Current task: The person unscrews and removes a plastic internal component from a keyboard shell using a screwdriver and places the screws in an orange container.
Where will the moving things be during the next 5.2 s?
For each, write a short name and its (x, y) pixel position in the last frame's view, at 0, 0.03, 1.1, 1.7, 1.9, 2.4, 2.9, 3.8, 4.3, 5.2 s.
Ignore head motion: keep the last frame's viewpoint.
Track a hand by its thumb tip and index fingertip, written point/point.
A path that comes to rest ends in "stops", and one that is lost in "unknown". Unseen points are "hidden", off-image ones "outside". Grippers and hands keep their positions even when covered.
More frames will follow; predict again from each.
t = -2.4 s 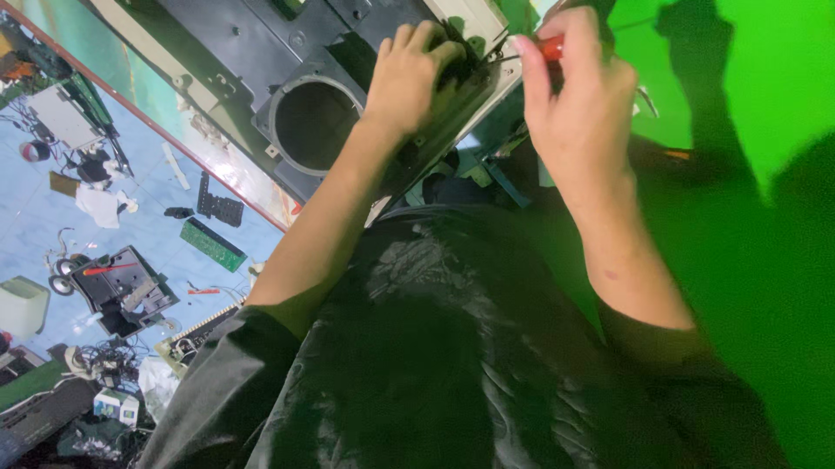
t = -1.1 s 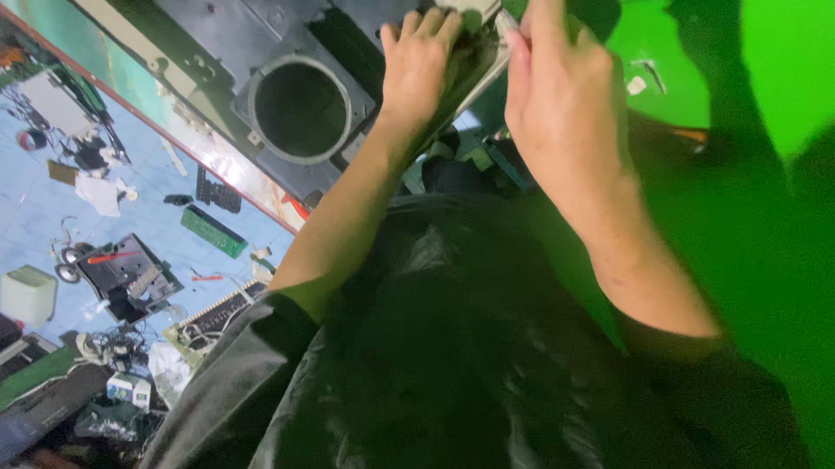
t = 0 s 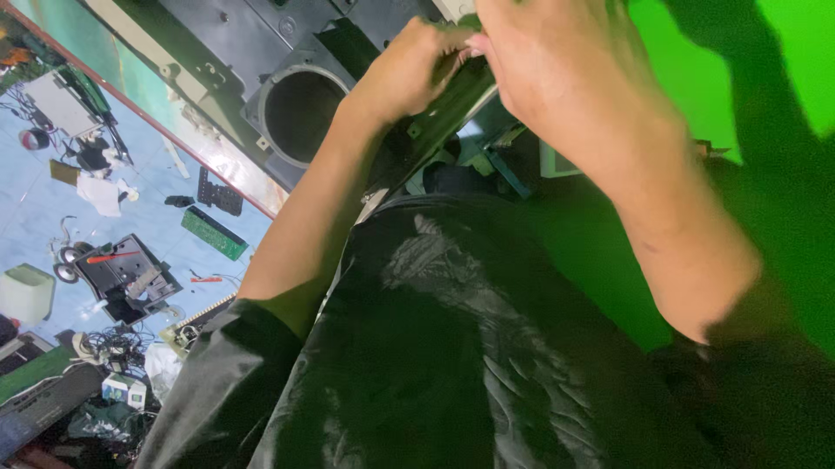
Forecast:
long screwdriver with orange handle: hidden hidden hidden hidden (464, 46) (475, 26) (472, 40) (474, 32) (534, 20) (441, 91)
left hand: (472, 55)/(489, 44) (472, 55)/(489, 45) (480, 47)/(486, 42) (487, 61)/(493, 37) (487, 56)/(489, 39) (494, 44)/(497, 25) (494, 44)/(502, 28) (494, 39)/(504, 25) (508, 43)/(525, 2) (358, 49)/(400, 41)

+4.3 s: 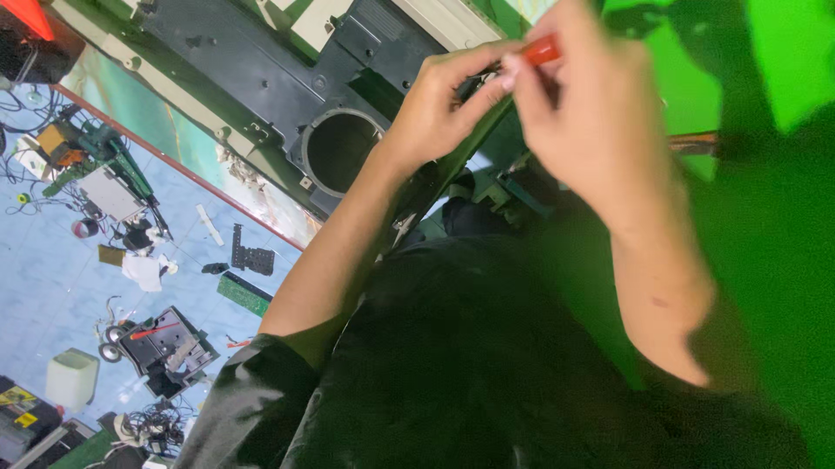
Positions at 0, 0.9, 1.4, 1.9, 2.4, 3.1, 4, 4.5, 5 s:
long screwdriver with orange handle: (524, 57) (451, 127) (392, 171) (342, 157) (240, 125) (15, 119) outside outside outside
left hand: (505, 79)/(515, 42) (375, 104)/(409, 90) (338, 147)/(350, 147) (309, 133)/(323, 129) (237, 142)/(258, 128) (1, 113)/(24, 93) outside outside outside
right hand: (516, 55)/(540, 35) (538, 105)/(536, 111) (468, 177)/(461, 166) (395, 198)/(392, 196) (301, 179)/(308, 183) (79, 8)/(78, 5) outside outside outside

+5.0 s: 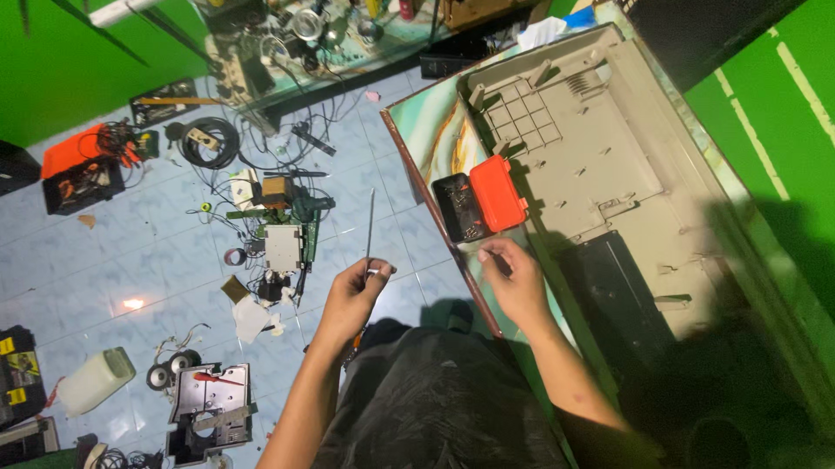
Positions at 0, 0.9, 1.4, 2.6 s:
long screwdriver with orange handle: (364, 276) (432, 187) (420, 168) (434, 152)
left hand: (387, 274)/(391, 276) (440, 206)/(439, 197) (426, 189)/(422, 177) (429, 146)/(433, 158)
right hand: (481, 258)/(482, 253) (448, 221)/(444, 223) (439, 207)/(436, 204) (432, 157)/(441, 153)

